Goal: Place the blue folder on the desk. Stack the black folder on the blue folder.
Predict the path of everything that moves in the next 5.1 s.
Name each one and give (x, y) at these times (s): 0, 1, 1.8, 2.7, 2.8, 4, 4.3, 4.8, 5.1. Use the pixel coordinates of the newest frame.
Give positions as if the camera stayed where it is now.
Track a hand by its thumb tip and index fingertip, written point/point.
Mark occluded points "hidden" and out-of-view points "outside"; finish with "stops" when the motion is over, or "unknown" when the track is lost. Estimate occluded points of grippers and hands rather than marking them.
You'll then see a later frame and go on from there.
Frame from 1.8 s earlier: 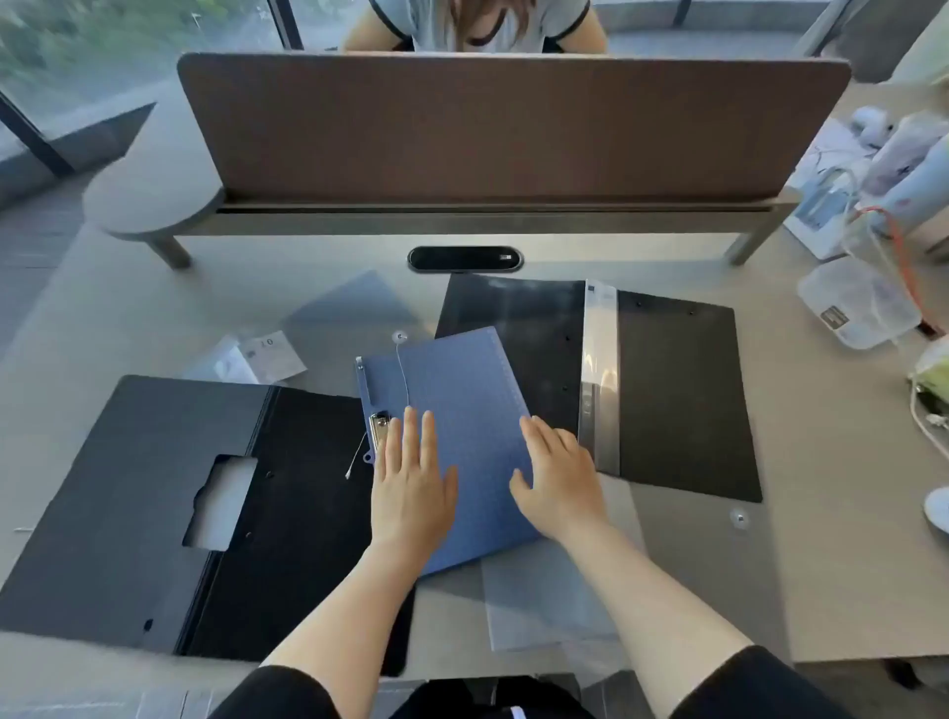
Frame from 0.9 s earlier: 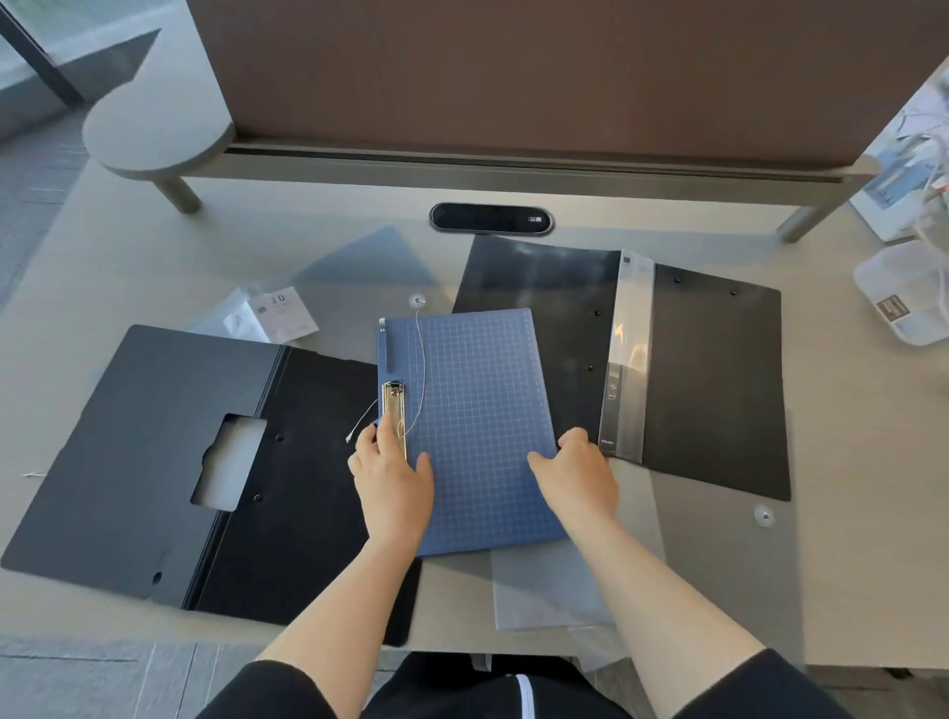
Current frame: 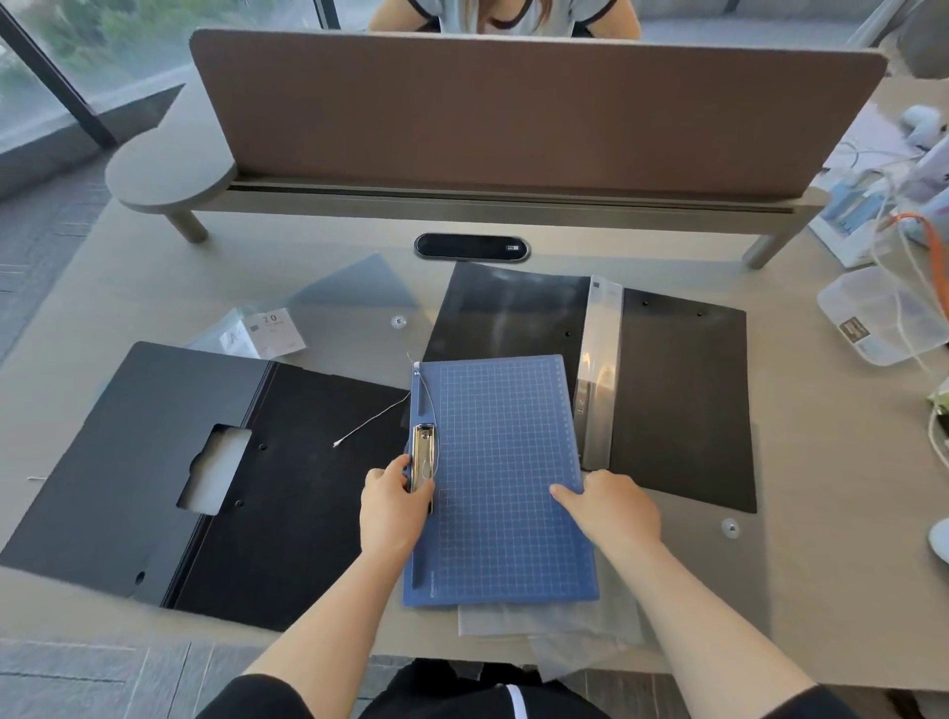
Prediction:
blue clipboard folder: (497, 477) (485, 447) stops
black folder with cutout: (222, 486) (222, 486) (222, 488) (188, 475) (180, 473) (340, 418) (451, 464) (499, 489) (500, 489)
left hand: (428, 475)/(404, 450) (262, 463)/(229, 446) (266, 449)/(245, 439) (213, 413)/(159, 373) (196, 404)/(147, 364) (264, 326)/(266, 326) (379, 399)/(381, 391) (423, 441)/(426, 422) (419, 440)/(414, 416)
right hand: (553, 482)/(577, 506) (336, 463)/(337, 431) (322, 428)/(325, 383) (231, 342)/(249, 344) (214, 335)/(233, 336) (442, 355)/(454, 346) (526, 404)/(536, 400) (576, 445)/(580, 445) (577, 449)/(587, 430)

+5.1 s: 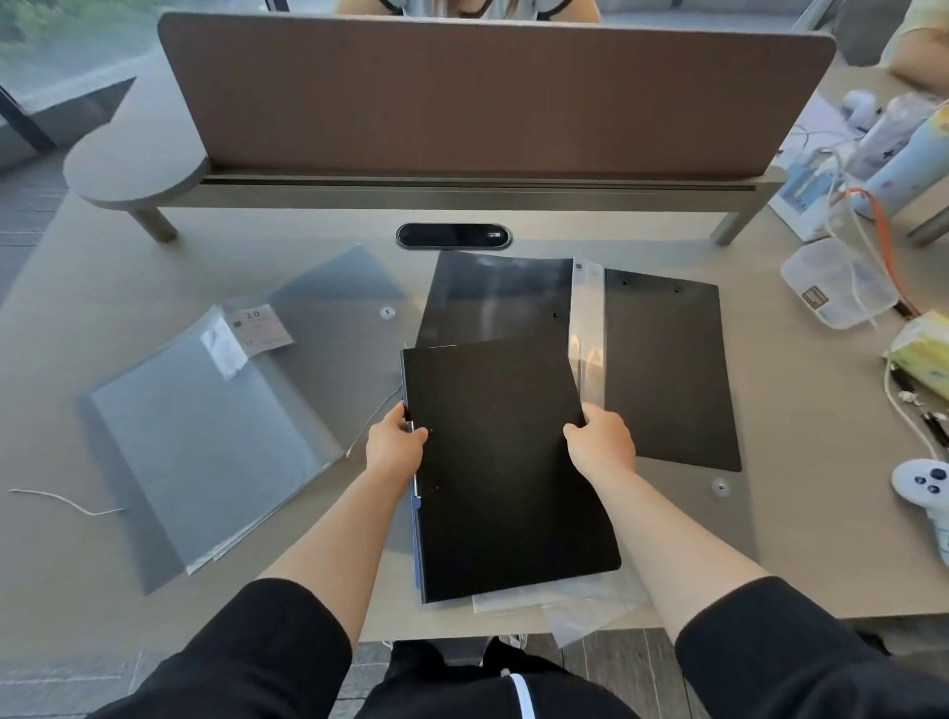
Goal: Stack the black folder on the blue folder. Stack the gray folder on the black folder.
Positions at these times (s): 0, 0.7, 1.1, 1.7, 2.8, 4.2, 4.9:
blue clipboard folder: (417, 549) (417, 549) (417, 549) (317, 565) (409, 590) (409, 590) hidden
black folder with cutout: (504, 467) (490, 475) (489, 482) (417, 466) (347, 462) stops
black folder with labeled spine: (596, 356) (596, 356) (596, 356) (596, 356) (596, 356) (581, 361) (610, 340)
left hand: (419, 427)/(411, 404) (410, 433)/(407, 429) (411, 434)/(402, 425) (334, 428)/(334, 419) (413, 383)/(409, 359) (589, 361)/(544, 327) (639, 332)/(580, 282)
right hand: (574, 423)/(581, 405) (559, 429)/(568, 426) (559, 442)/(573, 457) (489, 428)/(506, 407) (522, 376)/(519, 360) (586, 265)/(589, 265) (630, 212)/(637, 201)

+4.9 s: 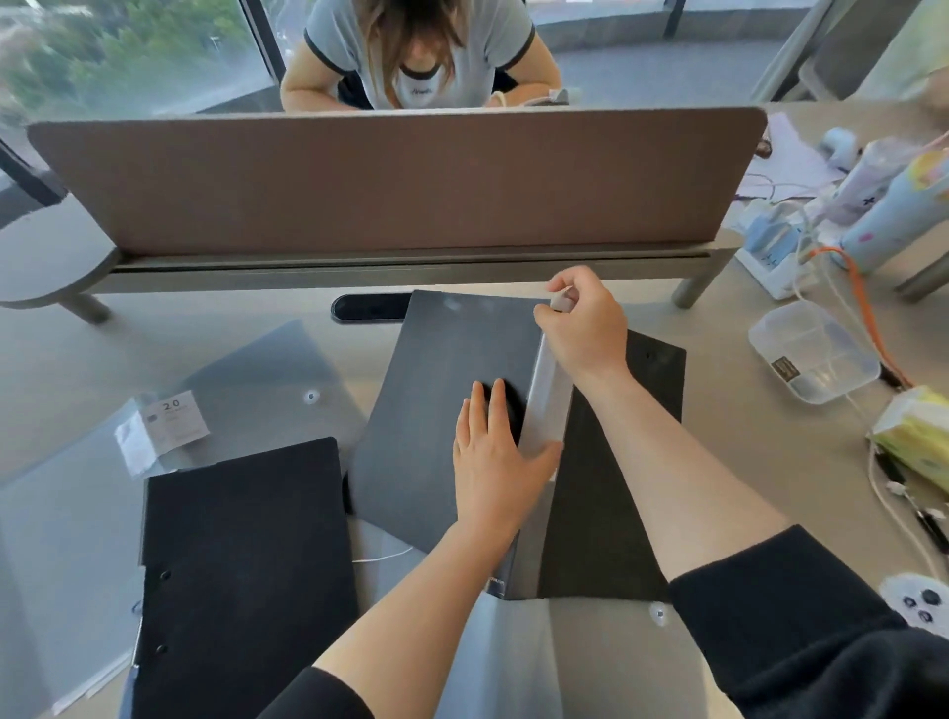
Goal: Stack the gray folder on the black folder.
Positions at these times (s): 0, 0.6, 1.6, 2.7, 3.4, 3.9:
black folder with labeled spine: (534, 437) (447, 500) (368, 410) (247, 437) (275, 455) (230, 448)
translucent gray folder: (534, 652) (534, 652) (534, 652) (393, 636) (424, 636) (441, 604)
left hand: (556, 436)/(494, 377) (485, 425)/(450, 364) (267, 359)/(294, 359) (123, 385)/(160, 383) (166, 417)/(188, 418) (129, 419)/(164, 419)
right hand: (542, 302)/(549, 290) (446, 276)/(439, 244) (493, 402)/(505, 386) (420, 497)/(402, 487) (459, 521)/(429, 501) (466, 519)/(468, 533)

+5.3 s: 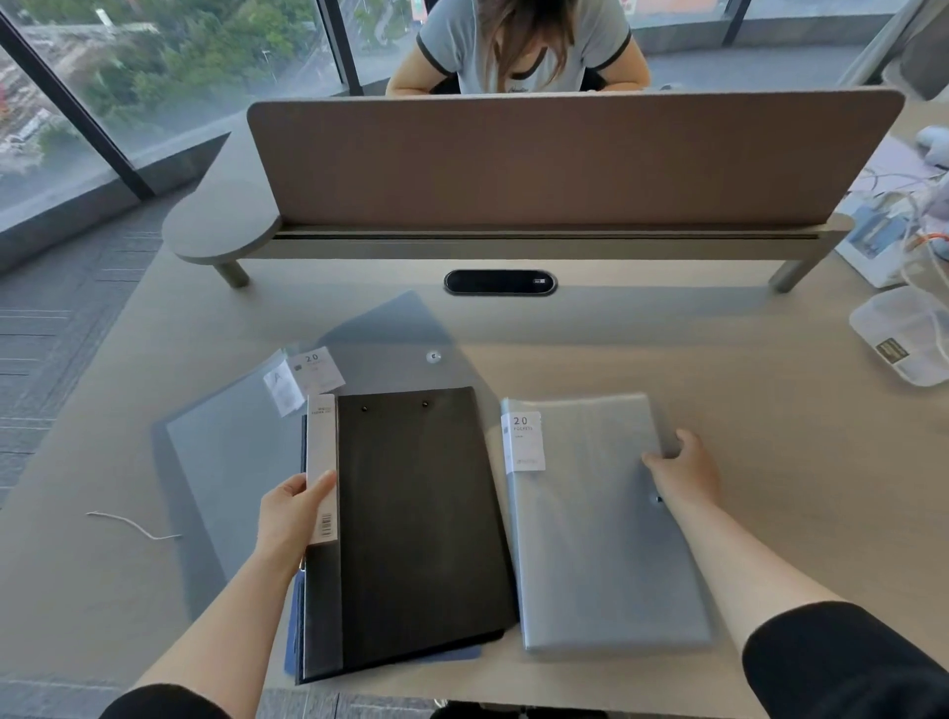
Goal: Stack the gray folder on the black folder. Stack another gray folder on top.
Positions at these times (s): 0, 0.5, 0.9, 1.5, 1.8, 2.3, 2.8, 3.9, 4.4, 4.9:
translucent gray folder: (601, 522) (600, 522) (599, 522) (615, 520) (616, 509) (613, 475) (585, 485) (576, 480) stops
left hand: (335, 469)/(337, 488) (329, 479)/(309, 480) (433, 451)/(429, 433) (544, 488)/(523, 483) (543, 458)/(531, 463) (518, 414)/(521, 427) (503, 427)/(498, 438) (590, 514)/(594, 462) stops
right hand: (645, 459)/(663, 441) (639, 462)/(670, 445) (679, 477)/(677, 465) (683, 495)/(677, 501) (683, 480)/(675, 485) (681, 434)/(655, 439) (667, 493)/(661, 499) (648, 464)/(641, 472) (610, 475)/(607, 477) (642, 466)/(642, 476)

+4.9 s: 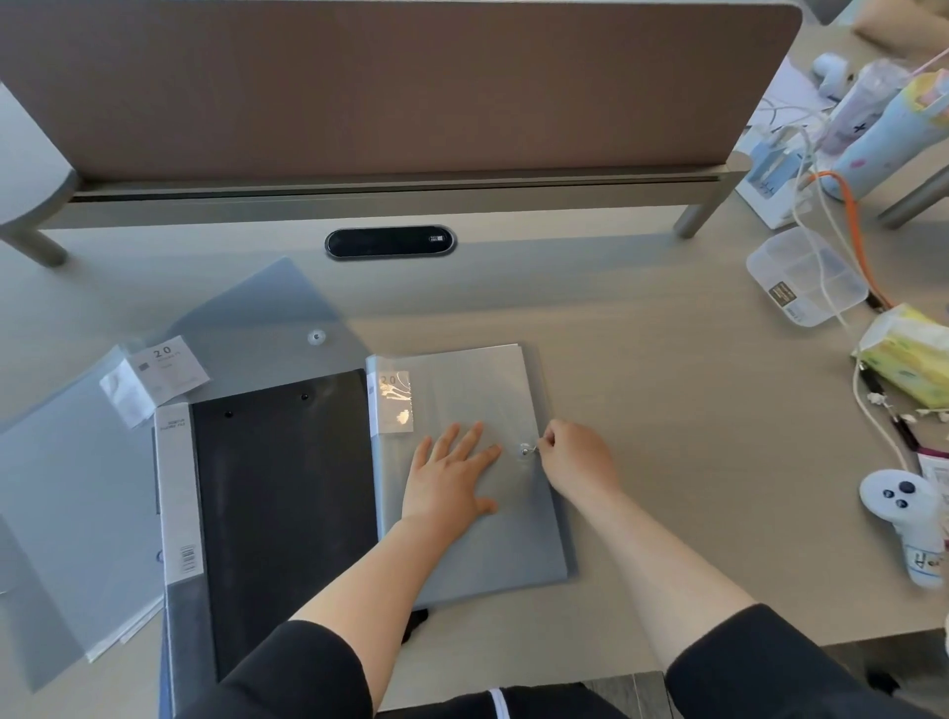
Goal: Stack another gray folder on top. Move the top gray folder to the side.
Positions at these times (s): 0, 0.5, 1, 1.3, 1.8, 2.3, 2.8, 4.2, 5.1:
black folder with labeled spine: (274, 526) (274, 526) (274, 526) (274, 526) (274, 526) (274, 526) (285, 704) (379, 563) (379, 563)
translucent gray folder: (467, 471) (468, 473) (466, 478) (461, 484) (360, 485) (285, 536) (278, 544) (439, 471) (439, 471)
translucent gray folder: (133, 460) (133, 460) (133, 460) (133, 460) (133, 460) (133, 460) (133, 460) (133, 460) (169, 459)
left hand: (495, 495)/(498, 437) (482, 490)/(476, 433) (393, 471)/(356, 452) (398, 480)/(387, 503) (276, 485)/(260, 478) (185, 546)/(169, 546) (195, 526)/(189, 548) (316, 479)/(291, 463) (239, 473)/(152, 467)
right hand: (548, 437)/(547, 449) (526, 417)/(533, 410) (551, 454)/(549, 460) (540, 458)/(541, 462) (453, 452)/(453, 442) (379, 485)/(373, 486) (380, 493)/(383, 493) (477, 392)/(473, 388) (347, 347)/(345, 349)

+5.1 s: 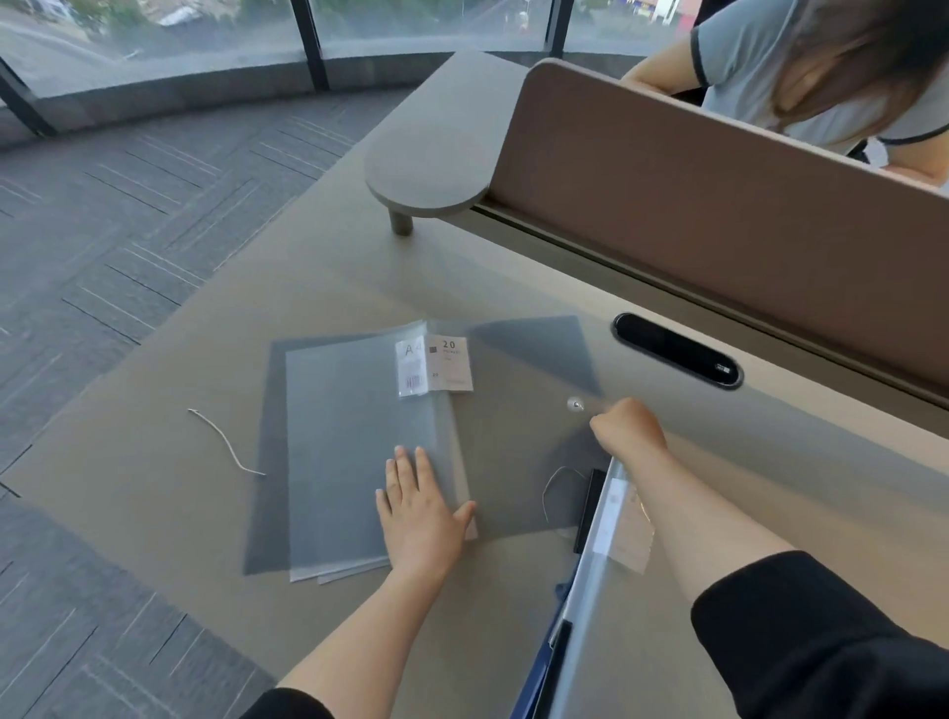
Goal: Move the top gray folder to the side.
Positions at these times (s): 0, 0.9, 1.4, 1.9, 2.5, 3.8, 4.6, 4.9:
translucent gray folder: (423, 445) (369, 444) (380, 417) (394, 435) (404, 531) (392, 545) (385, 544) (390, 537)
left hand: (468, 493)/(408, 444) (388, 472)/(335, 449) (341, 439)/(296, 417) (303, 457)/(313, 424) (337, 526)/(348, 505) (412, 563)/(402, 492) stops
right hand: (609, 432)/(609, 435) (534, 396)/(527, 393) (552, 387)/(540, 374) (538, 405)/(532, 390) (512, 500)/(503, 498) (516, 536)/(514, 541) (481, 537)/(472, 542) (515, 519)/(509, 526)

